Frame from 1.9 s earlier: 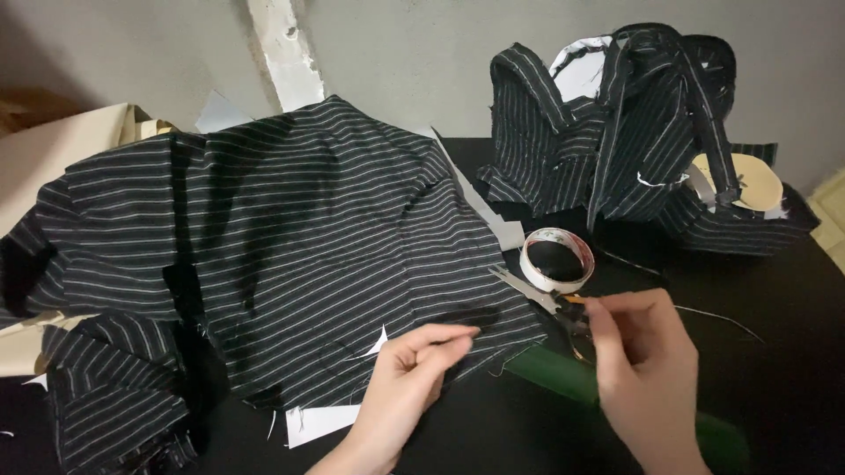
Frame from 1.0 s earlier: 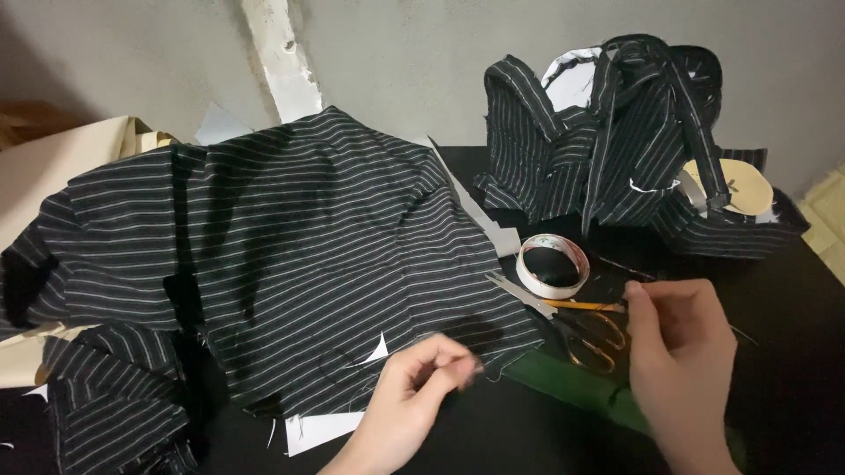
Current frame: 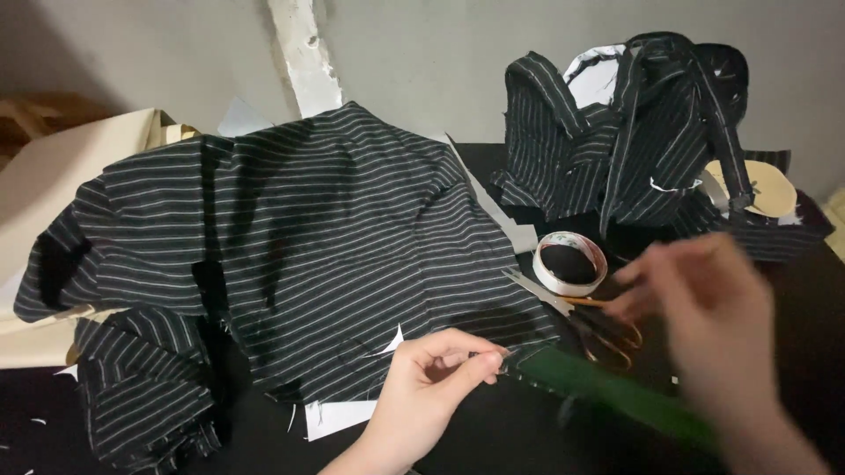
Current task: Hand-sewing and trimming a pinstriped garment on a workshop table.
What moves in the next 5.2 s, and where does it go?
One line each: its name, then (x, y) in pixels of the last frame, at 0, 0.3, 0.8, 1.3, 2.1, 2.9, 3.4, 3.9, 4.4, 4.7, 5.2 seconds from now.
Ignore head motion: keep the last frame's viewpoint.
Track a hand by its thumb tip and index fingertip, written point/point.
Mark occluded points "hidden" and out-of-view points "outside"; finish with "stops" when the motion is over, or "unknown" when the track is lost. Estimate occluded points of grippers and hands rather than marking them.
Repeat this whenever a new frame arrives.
narrow pinstriped fabric strip: (531, 379) (531, 386) (528, 382) (498, 352) (521, 367) (522, 361) (509, 363) (532, 344) (577, 317) stops
sewing needle with black thread: (647, 257) (752, 153) (565, 336) (516, 333) (545, 333) (546, 333) (533, 337) (555, 313) (612, 272) stops
left hand: (496, 356)/(507, 352) (489, 355)/(503, 349) (498, 370)/(510, 354) (507, 377)/(496, 340) (529, 394)/(528, 402) (528, 389)/(511, 375) (522, 379)/(519, 383) (519, 388)/(520, 404) (499, 390)/(499, 407) (496, 387)/(502, 414) (496, 395)/(536, 369)
right hand: (646, 260)/(637, 265) (750, 147)/(747, 156) (586, 308)/(583, 319) (526, 334)/(529, 335) (558, 335)/(568, 340) (559, 338)/(574, 333) (545, 343)/(563, 338) (567, 319)/(580, 321) (616, 280)/(629, 282) stops

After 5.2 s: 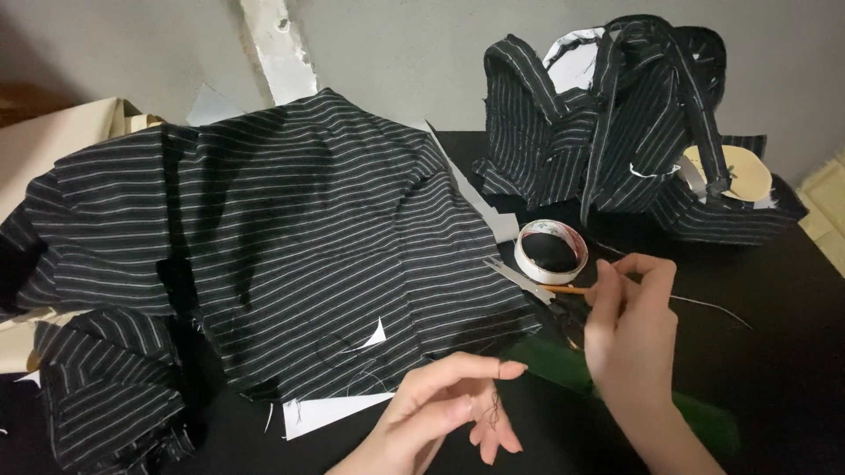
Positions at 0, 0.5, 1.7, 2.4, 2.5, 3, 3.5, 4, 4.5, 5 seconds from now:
narrow pinstriped fabric strip: (564, 314) (564, 312) (559, 314) (552, 316) (549, 316) (537, 318) (532, 331) (531, 334) (528, 348) (539, 358)
sewing needle with black thread: (598, 263) (597, 262) (590, 265) (584, 267) (583, 268) (569, 278) (553, 288) stops
left hand: (479, 398)/(521, 369) (479, 423)/(522, 391) (483, 450)/(511, 407) outside/(542, 373) outside/(517, 340) (467, 448)/(418, 268) (426, 463)/(419, 303) (398, 423)/(388, 388) outside/(357, 310) outside/(348, 287)
right hand: (602, 273)/(614, 275) (601, 272)/(614, 275) (590, 273)/(603, 277) (586, 278)/(596, 279) (585, 278)/(596, 281) (571, 289)/(582, 283) (555, 297)/(568, 292) (555, 302)/(567, 296) (554, 295)/(553, 301) (560, 287)/(549, 299)

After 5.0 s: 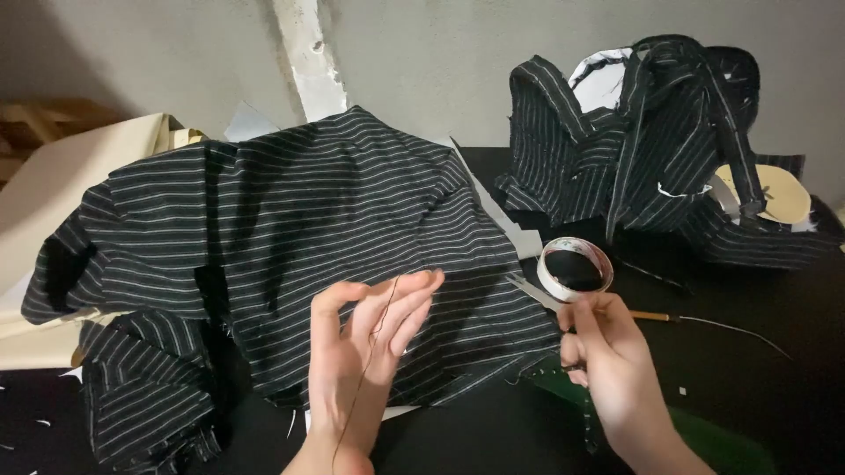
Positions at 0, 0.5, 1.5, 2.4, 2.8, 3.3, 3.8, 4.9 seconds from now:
narrow pinstriped fabric strip: (557, 373) (550, 358) (531, 352) (546, 355) (543, 363) (554, 333) (487, 377) (466, 364)
sewing needle with black thread: (572, 302) (580, 303) (559, 308) (568, 304) (593, 289) (625, 314) (559, 325) (508, 350)
left hand: outside/(372, 293) (363, 334)/(369, 319) (370, 460)/(372, 343) outside/(400, 356) outside/(404, 341) (324, 393)/(328, 261) (275, 296)/(342, 250) (430, 345)/(475, 300)
right hand: (580, 302)/(568, 314) (584, 299)/(576, 313) (562, 316)/(563, 325) (570, 309)/(569, 324) (595, 293)/(587, 301) (658, 279)/(657, 305) (561, 340)/(560, 361) (517, 357)/(528, 373)

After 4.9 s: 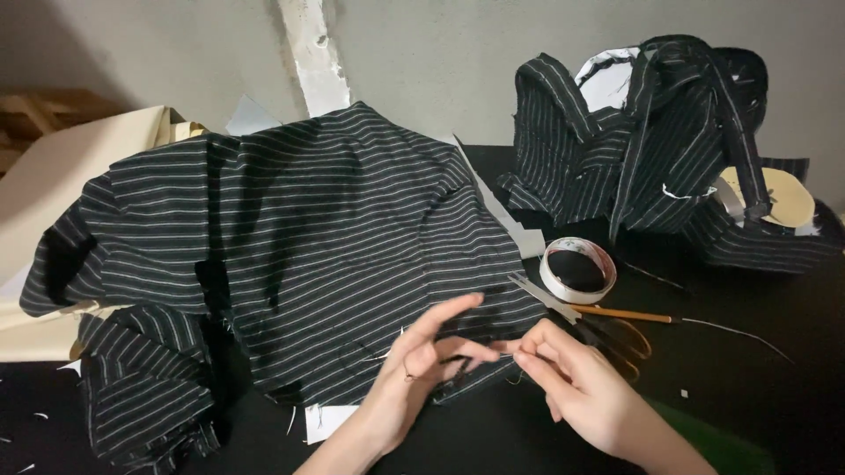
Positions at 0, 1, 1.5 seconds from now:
narrow pinstriped fabric strip: (470, 363) (420, 290) (417, 282)
sewing needle with black thread: (512, 350) (554, 325) (560, 320)
left hand: (436, 343)/(480, 299) (300, 311)/(396, 260) (280, 304)/(383, 256)
right hand: (521, 357)/(532, 373) (565, 329)/(551, 344) (574, 328)/(573, 343)

